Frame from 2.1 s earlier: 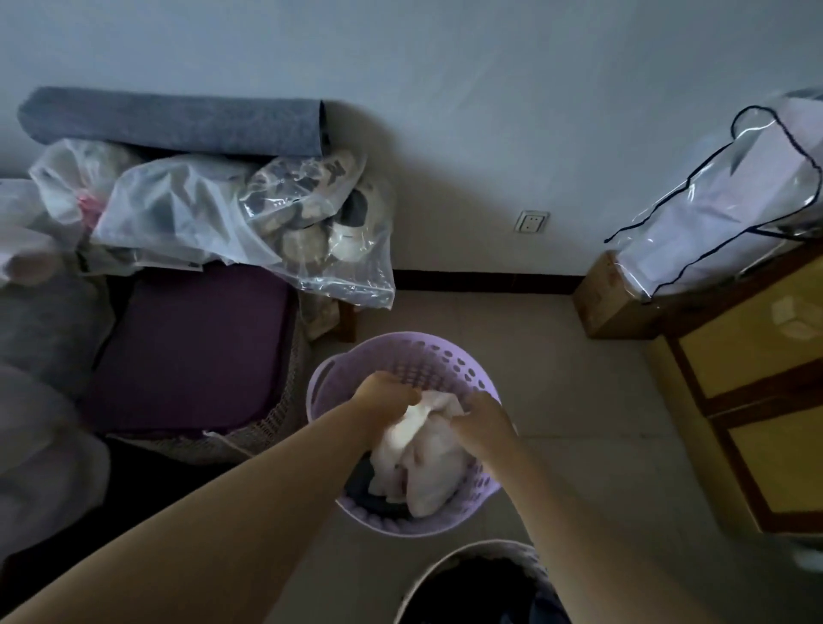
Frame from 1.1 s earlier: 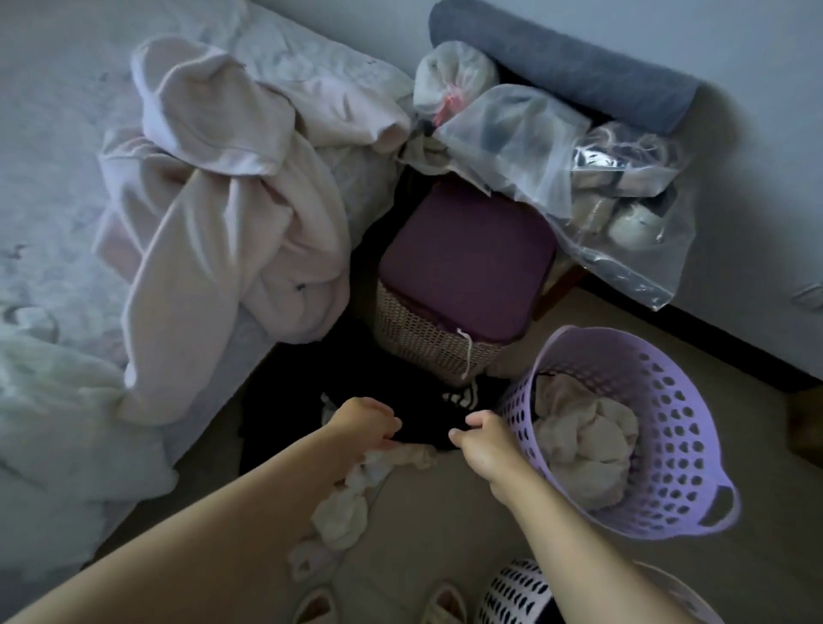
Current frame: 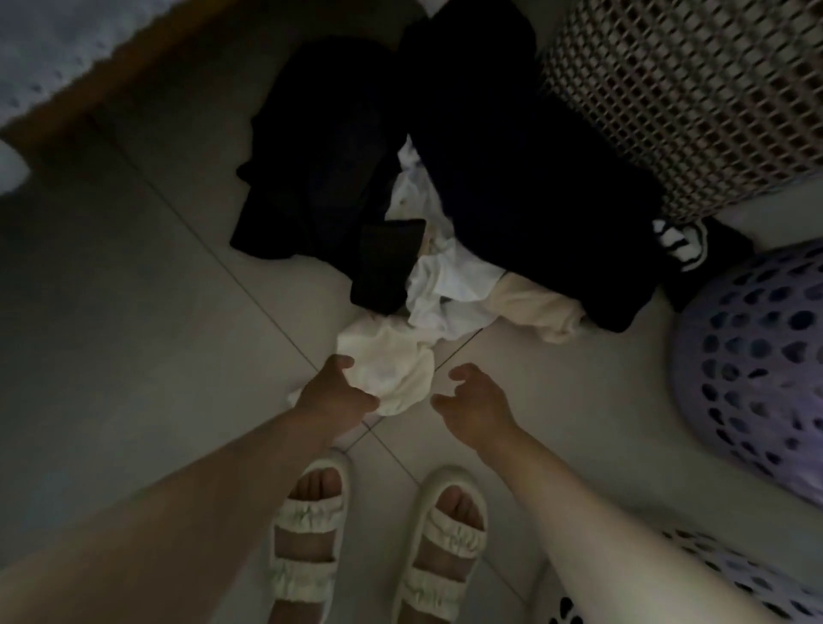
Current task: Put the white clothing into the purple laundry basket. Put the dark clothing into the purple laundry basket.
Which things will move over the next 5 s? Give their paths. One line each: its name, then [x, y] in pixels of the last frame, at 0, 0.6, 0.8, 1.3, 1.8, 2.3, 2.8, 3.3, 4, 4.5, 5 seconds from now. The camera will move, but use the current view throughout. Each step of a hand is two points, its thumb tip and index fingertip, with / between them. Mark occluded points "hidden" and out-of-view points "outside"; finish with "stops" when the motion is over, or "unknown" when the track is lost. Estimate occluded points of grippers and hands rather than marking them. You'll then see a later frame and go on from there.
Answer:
pale pink sock: [298, 398] [344, 404] [352, 411] [374, 411] [765, 545] hidden outside hidden hidden hidden hidden
small cream-white garment: [388, 364] [385, 362] [395, 363] [499, 384] [738, 451] outside outside stops
navy sweater with white stripes: [534, 180] [534, 180] [534, 180] [534, 180] [534, 180] [534, 180] [534, 180] [534, 180] [534, 180] [514, 168] [622, 79]
left hand: [380, 400]/[352, 360] [352, 422]/[333, 378] [329, 415]/[320, 383] [345, 390]/[342, 383] [755, 462]/[695, 365] unknown
right hand: [434, 393]/[451, 370] [404, 401]/[410, 385] [425, 391]/[432, 380] [575, 403]/[585, 353] outside unknown

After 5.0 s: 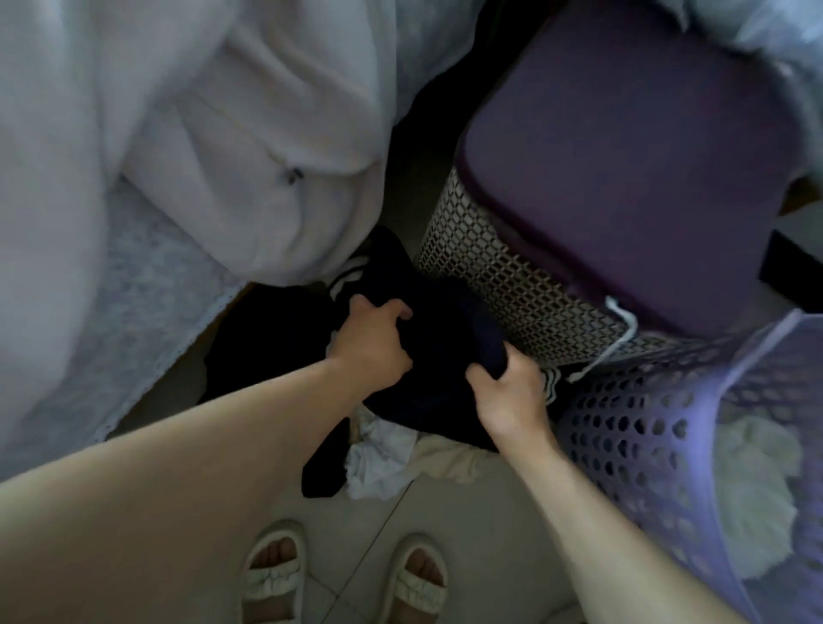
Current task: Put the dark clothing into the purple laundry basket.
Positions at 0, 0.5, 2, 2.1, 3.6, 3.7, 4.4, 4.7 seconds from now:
navy sweater with white stripes: [437, 354] [529, 320] hidden hidden hidden hidden hidden outside
left hand: [411, 360]/[407, 307] [539, 324]/[535, 232] unknown
right hand: [473, 365]/[463, 355] [689, 241]/[690, 174] unknown

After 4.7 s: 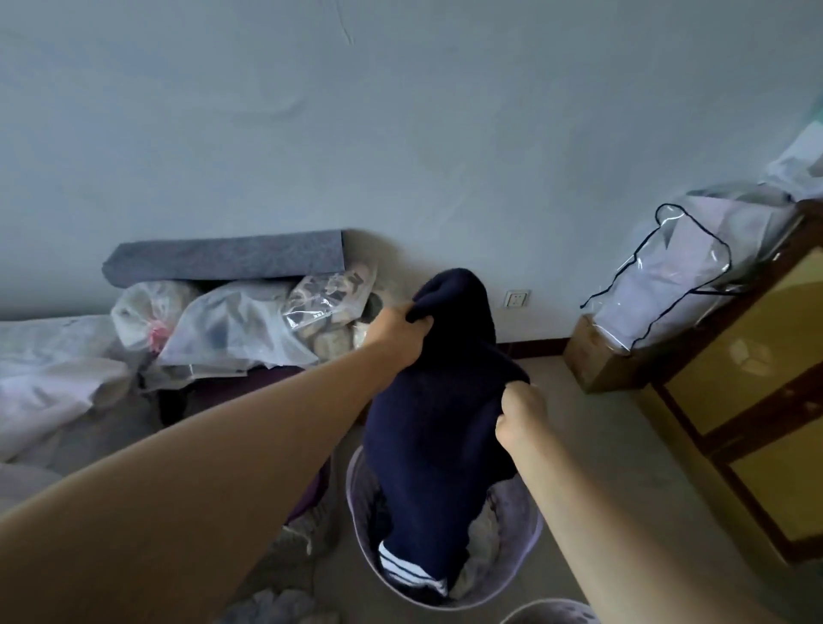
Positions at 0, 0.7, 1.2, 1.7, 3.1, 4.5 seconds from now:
navy sweater with white stripes: [441, 431] [454, 440] [480, 513] stops
left hand: [429, 316]/[428, 315] [436, 367]/[436, 376] [400, 503]/[389, 503] [374, 551]/[360, 539] [389, 572]/[374, 553] [384, 532]/[382, 510]
right hand: [510, 394]/[511, 381] [495, 430]/[490, 410] [450, 503]/[456, 493] [401, 569]/[407, 549] [417, 616]/[409, 600] [522, 537]/[525, 517]

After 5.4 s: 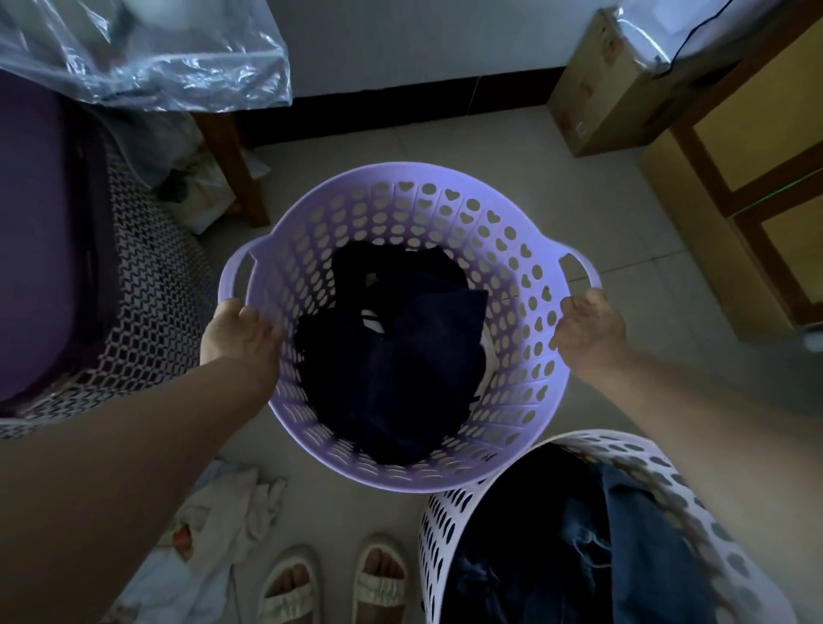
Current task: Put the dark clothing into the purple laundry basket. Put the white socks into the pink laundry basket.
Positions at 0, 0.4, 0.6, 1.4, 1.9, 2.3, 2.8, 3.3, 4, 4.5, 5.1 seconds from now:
purple laundry basket: [409, 328] [467, 303] [473, 307] [478, 308] [474, 305] [471, 316] [465, 297] [542, 271] stops
pinkish-white ankle sock: [270, 358] [270, 358] [270, 358] [270, 358] [270, 358] [270, 358] [270, 358] [270, 358] [270, 358] [275, 381] [231, 394]
left hand: [277, 338]/[286, 320] [332, 315]/[337, 296] [346, 313]/[347, 299] [348, 361]/[362, 305] [276, 427]/[299, 355] [256, 471]/[280, 397] [257, 453]/[278, 383] [246, 455]/[260, 394] [275, 424]/[281, 390] [268, 438]/[277, 400] [218, 469]/[241, 405]
right hand: [562, 352]/[580, 381] [625, 313]/[621, 306] [629, 316]/[628, 317] [557, 347]/[543, 313] [370, 404]/[394, 363] [375, 406]/[362, 361] [367, 372]/[362, 326] [295, 424]/[288, 392] [321, 399]/[314, 375] [321, 404]/[313, 386] [299, 432]/[280, 397]

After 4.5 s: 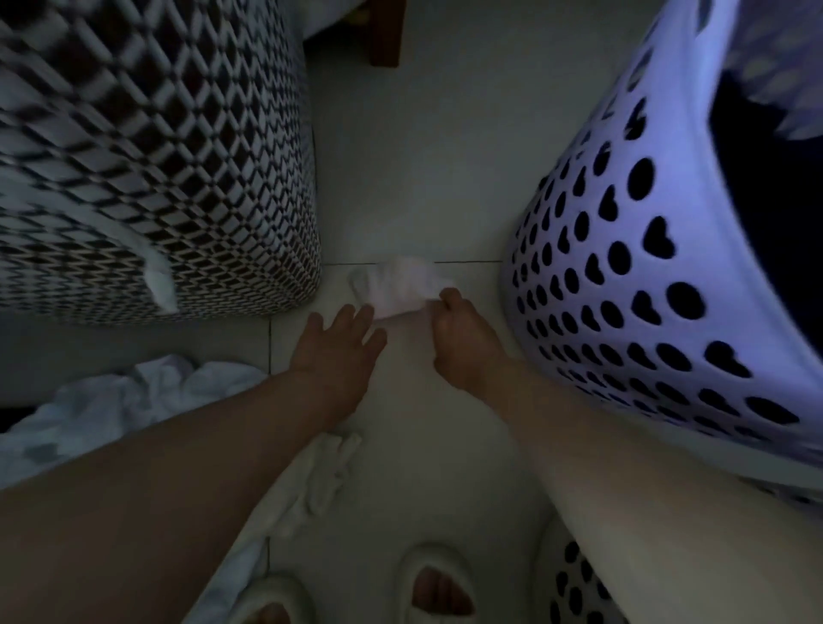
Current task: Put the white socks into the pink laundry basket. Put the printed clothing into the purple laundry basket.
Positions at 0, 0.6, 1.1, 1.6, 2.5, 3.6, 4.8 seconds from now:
pinkish-white ankle sock: [401, 284] [630, 205] hidden outside outside stops
white shirt: [129, 405] [129, 405] [129, 405] [129, 405] [129, 405] [129, 405] outside
left hand: [363, 374]/[383, 318] [406, 459]/[480, 283] unknown
right hand: [447, 342]/[434, 312] [748, 419]/[663, 279] unknown

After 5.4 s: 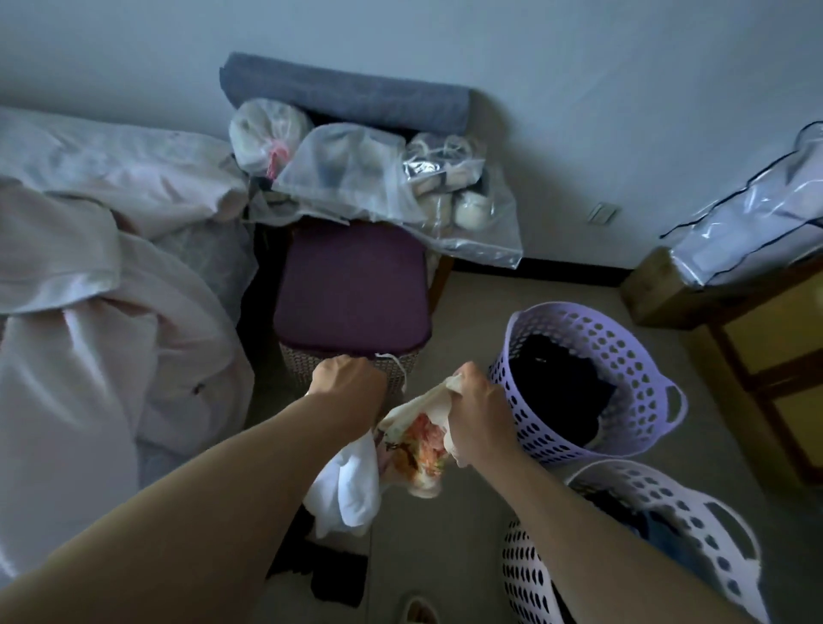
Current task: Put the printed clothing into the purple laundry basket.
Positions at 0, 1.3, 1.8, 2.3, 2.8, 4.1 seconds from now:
cream shirt with colorful print: [418, 444] [707, 324] outside [766, 380] stops
white shirt: [345, 486] [553, 319] [671, 259] [679, 268] [715, 263] [792, 214]
left hand: [360, 387]/[366, 384] [735, 114]/[726, 110] outside outside outside outside
right hand: [459, 388]/[455, 379] outside outside outside outside outside

